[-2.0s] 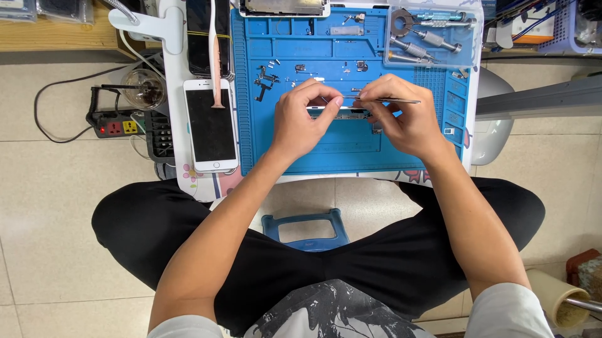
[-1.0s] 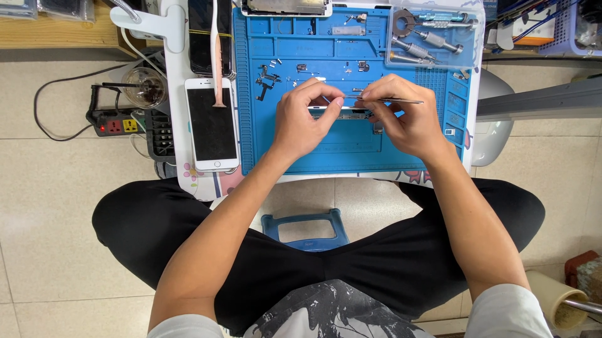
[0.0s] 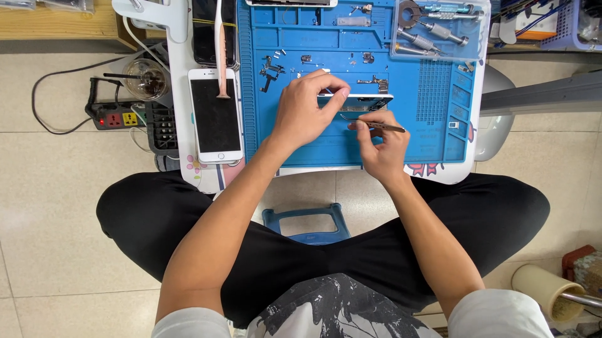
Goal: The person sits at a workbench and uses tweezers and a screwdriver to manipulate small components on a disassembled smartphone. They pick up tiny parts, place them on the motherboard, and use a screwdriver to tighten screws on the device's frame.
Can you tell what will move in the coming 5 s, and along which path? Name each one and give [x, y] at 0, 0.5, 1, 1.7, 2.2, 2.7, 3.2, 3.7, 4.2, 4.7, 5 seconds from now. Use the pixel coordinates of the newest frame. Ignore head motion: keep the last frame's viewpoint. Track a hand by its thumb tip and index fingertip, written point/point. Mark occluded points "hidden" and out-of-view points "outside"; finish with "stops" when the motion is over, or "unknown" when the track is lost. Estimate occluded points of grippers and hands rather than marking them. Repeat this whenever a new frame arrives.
metal tweezers: [374, 125] [363, 119] [363, 118] [363, 118] [364, 117] [364, 117] [365, 117] [367, 119] [486, 118] [484, 91] [451, 98]
left hand: [344, 91]/[349, 91] [344, 91]/[349, 91] [343, 89]/[349, 90] [343, 88]/[348, 91] [343, 88]/[347, 94] [343, 89]/[346, 95] [343, 88]/[346, 94] [343, 87]/[346, 94] [346, 87]/[347, 92] [323, 101]/[333, 91] [318, 105]/[335, 89]
right hand: [360, 120]/[358, 119] [349, 116]/[346, 114] [349, 115]/[347, 114] [349, 115]/[348, 114] [350, 116]/[348, 114] [350, 116]/[348, 114] [349, 116]/[348, 114] [352, 116]/[350, 114] [479, 94]/[471, 84] [487, 91]/[489, 71] [449, 107]/[454, 92]

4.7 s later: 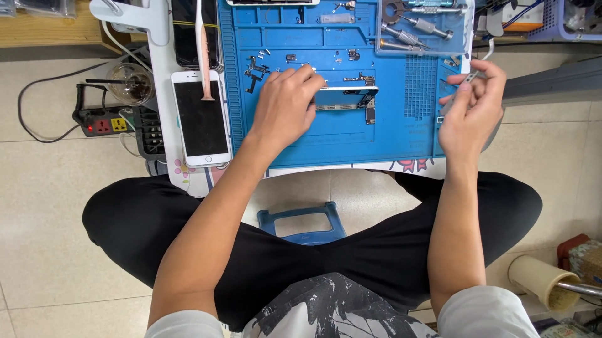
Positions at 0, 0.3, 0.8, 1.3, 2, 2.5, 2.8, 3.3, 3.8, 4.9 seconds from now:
metal tweezers: [467, 84] [437, 93] [428, 94] stops
silver precision screwdriver: [427, 26] [427, 26] [427, 26] [427, 26] [434, 21] [409, 56] [344, 93] [328, 86] stops
right hand: [471, 84]/[472, 64] [436, 101]/[441, 86] [431, 102]/[437, 87] [448, 61]/[445, 56] [447, 31]/[454, 27] [411, 59]/[419, 56] [346, 91]/[357, 68] [330, 83]/[331, 79] [326, 82]/[333, 76] [325, 82]/[330, 77]

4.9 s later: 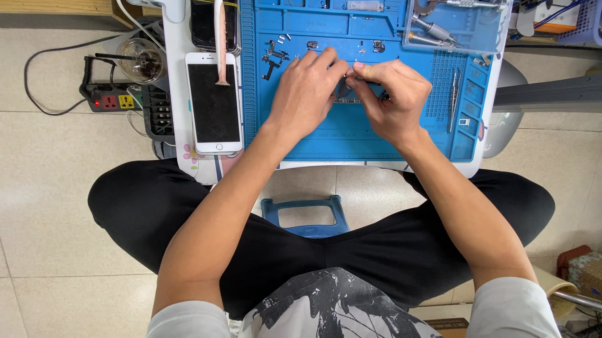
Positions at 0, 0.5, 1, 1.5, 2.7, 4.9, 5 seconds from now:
disassembled smartphone frame: [345, 90] [345, 90] [345, 89] [346, 89] [346, 88] [356, 98] [357, 93]
left hand: [328, 89]/[339, 74] [330, 88]/[340, 71] [328, 85]/[338, 73] [327, 89]/[338, 71] [329, 88]/[339, 73] [337, 104]/[343, 92] [337, 103]/[342, 88]

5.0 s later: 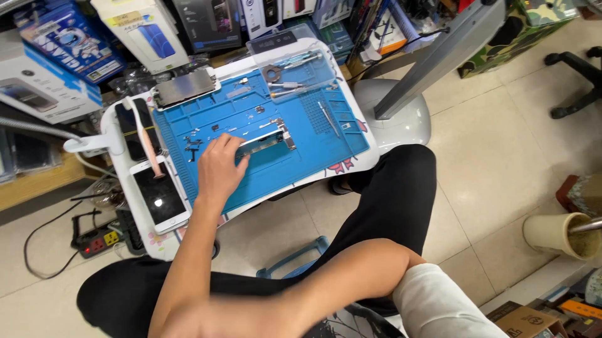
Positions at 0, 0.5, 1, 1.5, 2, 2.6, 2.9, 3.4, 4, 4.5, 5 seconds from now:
silver precision screwdriver: hidden [269, 178] [260, 176] [221, 191] [268, 198] [243, 208] [233, 212] [311, 76] [296, 71] [295, 75] [291, 74]
white wireless earbud: hidden [235, 149] [222, 153] [175, 155] [235, 196] [191, 190] stops
right hand: [166, 316]/[153, 309] [245, 154]/[235, 163] [229, 163]/[224, 170] [187, 162]/[178, 173] [243, 199]/[243, 206] [221, 212]/[228, 212] [227, 213]/[234, 211] [297, 63]/[295, 71] [298, 69]/[295, 64] [300, 79]/[297, 72] [298, 78]/[297, 75]

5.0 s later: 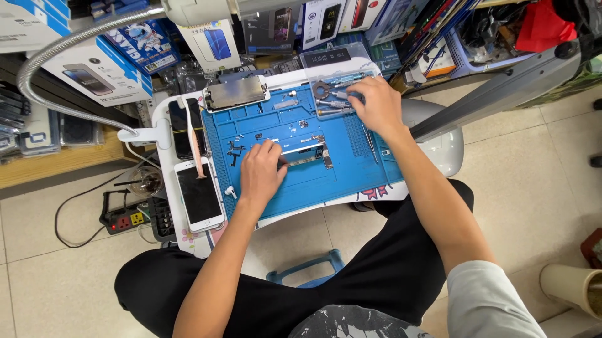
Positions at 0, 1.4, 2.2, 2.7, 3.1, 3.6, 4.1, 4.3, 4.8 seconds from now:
right hand: [350, 101]/[349, 97] [303, 163]/[304, 150] [298, 166]/[304, 150] stops

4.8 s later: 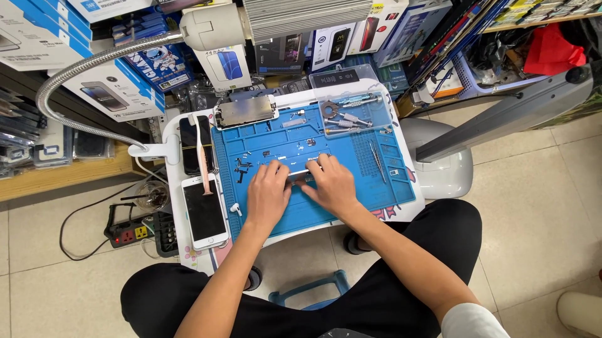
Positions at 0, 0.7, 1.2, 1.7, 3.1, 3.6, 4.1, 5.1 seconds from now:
right hand: [302, 184]/[310, 168] [299, 183]/[311, 168] [302, 184]/[310, 169] [306, 181]/[312, 171] [302, 180]/[299, 155] [314, 185]/[323, 160] [307, 186]/[317, 157] [306, 174]/[294, 169]

